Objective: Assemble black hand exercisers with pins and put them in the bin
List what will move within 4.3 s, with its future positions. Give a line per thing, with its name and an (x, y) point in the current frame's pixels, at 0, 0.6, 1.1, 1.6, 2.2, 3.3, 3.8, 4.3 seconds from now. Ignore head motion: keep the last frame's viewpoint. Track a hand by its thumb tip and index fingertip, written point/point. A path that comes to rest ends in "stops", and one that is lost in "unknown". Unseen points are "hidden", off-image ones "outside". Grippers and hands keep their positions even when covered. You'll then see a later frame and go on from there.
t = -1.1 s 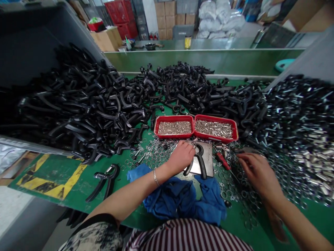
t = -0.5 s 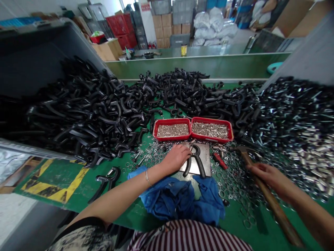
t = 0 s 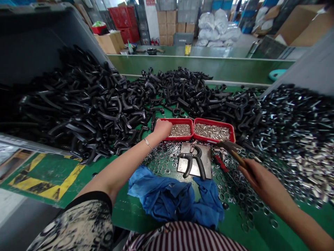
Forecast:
wooden-handled hammer: (244, 165) (223, 162) (215, 161) (223, 161) (221, 161) (211, 164) hidden hidden
black hand exerciser: (195, 161) (195, 161) (195, 161) (195, 163) (195, 163) (193, 165) (93, 181) hidden
left hand: (169, 127)/(169, 129) (168, 125)/(172, 124) (185, 146)/(187, 146) (197, 147)/(197, 148) (198, 150)/(197, 151) (193, 168)/(186, 164) (105, 177)/(101, 176) (127, 159)/(129, 159)
right hand: (239, 169)/(238, 165) (216, 166)/(215, 167) (214, 166)/(215, 169) (221, 164)/(222, 173) (220, 165)/(219, 172) (213, 168)/(215, 172) unknown

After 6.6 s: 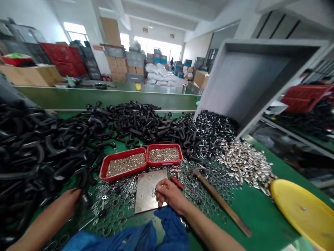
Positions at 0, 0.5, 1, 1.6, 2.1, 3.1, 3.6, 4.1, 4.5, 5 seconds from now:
black exerciser handle with pivot: hidden hidden hidden (140, 200) (136, 205) (146, 197) (144, 199) (149, 211) (130, 201) (140, 204)
small silver metal sleeve: (156, 191) (154, 195) (151, 200) (152, 194) (153, 202) (159, 183) (160, 179) (153, 189) (127, 179) (137, 184)
right hand: (159, 186)/(160, 187) (157, 190)/(158, 189) (152, 196)/(154, 193) (155, 191)/(157, 191) (158, 193)/(153, 196) (155, 184)/(155, 181) (155, 182)/(156, 178) (154, 184)/(153, 186) (149, 179)/(149, 180) (148, 187)/(146, 187)

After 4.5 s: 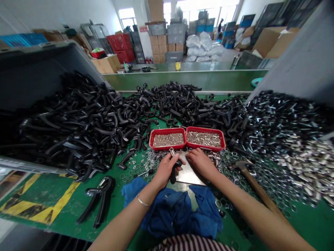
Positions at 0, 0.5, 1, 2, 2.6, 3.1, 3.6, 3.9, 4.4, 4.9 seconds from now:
black exerciser handle with pivot: (174, 169) (184, 175) (185, 181) (190, 167) (182, 168) (190, 169) (190, 172) (189, 173) (188, 171) (191, 177)
small silver metal sleeve: (172, 152) (181, 158) (182, 169) (187, 153) (176, 151) (185, 151) (188, 153) (188, 160) (184, 159) (190, 163)
left hand: (180, 156)/(181, 160) (185, 159)/(187, 159) (188, 168)/(190, 169) (196, 156)/(195, 159) (185, 153)/(186, 155) (196, 155)/(194, 155) (196, 159)/(193, 158) (196, 164)/(195, 164) (190, 163)/(190, 163) (193, 163)/(194, 164)
right hand: (189, 158)/(188, 159) (191, 164)/(187, 163) (190, 173)/(190, 174) (246, 145)/(248, 143) (249, 143)/(249, 141) (201, 164)/(198, 159) (200, 164)/(200, 166) (200, 163)/(194, 174) (194, 171)/(195, 172) (198, 167)/(196, 186)

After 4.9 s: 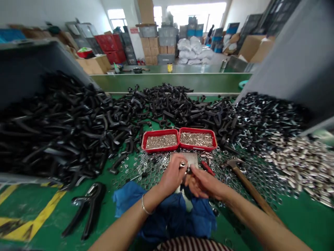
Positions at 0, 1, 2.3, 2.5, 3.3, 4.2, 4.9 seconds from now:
wooden-handled hammer: (252, 191) (252, 191) (232, 190) (218, 180) (206, 177) stops
black exerciser handle with pivot: (184, 178) (185, 173) (184, 173) (183, 171) (178, 172) (182, 169) (186, 184)
small silver metal sleeve: (183, 165) hidden (190, 166) hidden hidden (196, 165) (192, 166)
left hand: (186, 164)/(187, 165) (194, 155)/(194, 156) (184, 164)/(184, 166) (190, 175)/(184, 159) (145, 156)/(146, 148) (141, 137)/(145, 138) (168, 167)/(172, 161)
right hand: (191, 167)/(189, 187) (214, 183)/(211, 185) (222, 178)/(216, 173) (211, 179)/(206, 162) (188, 169)/(186, 166) (190, 166)/(189, 162) (189, 167)/(185, 174)

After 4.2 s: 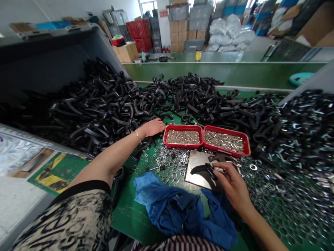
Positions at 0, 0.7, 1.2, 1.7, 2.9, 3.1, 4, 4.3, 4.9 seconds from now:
black exerciser handle with pivot: (204, 171) (206, 188) (213, 191) (214, 188) (216, 191) (210, 193) (200, 180) stops
black hooked exerciser handle: hidden (192, 165) (200, 172) (205, 167) (208, 170) (207, 179) (198, 169) stops
small silver metal sleeve: (219, 169) (215, 171) (213, 168) (216, 162) (223, 169) (223, 180) (210, 170) stops
left hand: (162, 130)/(165, 130) (192, 168)/(196, 161) (211, 166)/(209, 170) (216, 166)/(210, 164) (217, 177)/(210, 165) (222, 201)/(205, 176) (215, 138)/(212, 139) (216, 137)/(213, 139) (213, 136)/(214, 136)
right hand: (216, 171)/(214, 165) (214, 171)/(208, 178) (217, 169)/(216, 170) (220, 166)/(219, 172) (223, 178)/(220, 179) (219, 184)/(213, 185) (219, 139)/(220, 140) (220, 138)/(219, 139) (221, 168)/(218, 166)

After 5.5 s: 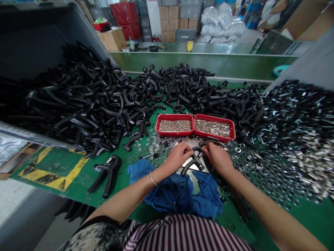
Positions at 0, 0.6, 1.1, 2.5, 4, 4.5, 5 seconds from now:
wooden-handled hammer: (225, 178) (228, 176) (231, 169) (257, 167) stops
black exerciser handle with pivot: (191, 164) (196, 163) (197, 163) (192, 155) (187, 158) stops
black hooked exerciser handle: (193, 151) (197, 150) (198, 151) (200, 159) stops
red-handled screwdriver: hidden hidden hidden (228, 143) (223, 150) (218, 159) (218, 159)
small silver metal sleeve: (200, 155) hidden hidden (193, 147) stops
left hand: (193, 152)/(192, 153) (198, 153)/(196, 155) (197, 157)/(196, 157) (195, 158)/(192, 149) (186, 144)/(188, 138) (169, 125)/(169, 126) (186, 139)/(186, 140)
right hand: (203, 149)/(206, 151) (215, 160)/(220, 158) (220, 160)/(219, 154) (220, 144)/(221, 145) (217, 153)/(223, 155) (185, 127)/(186, 130) (181, 125)/(181, 126)

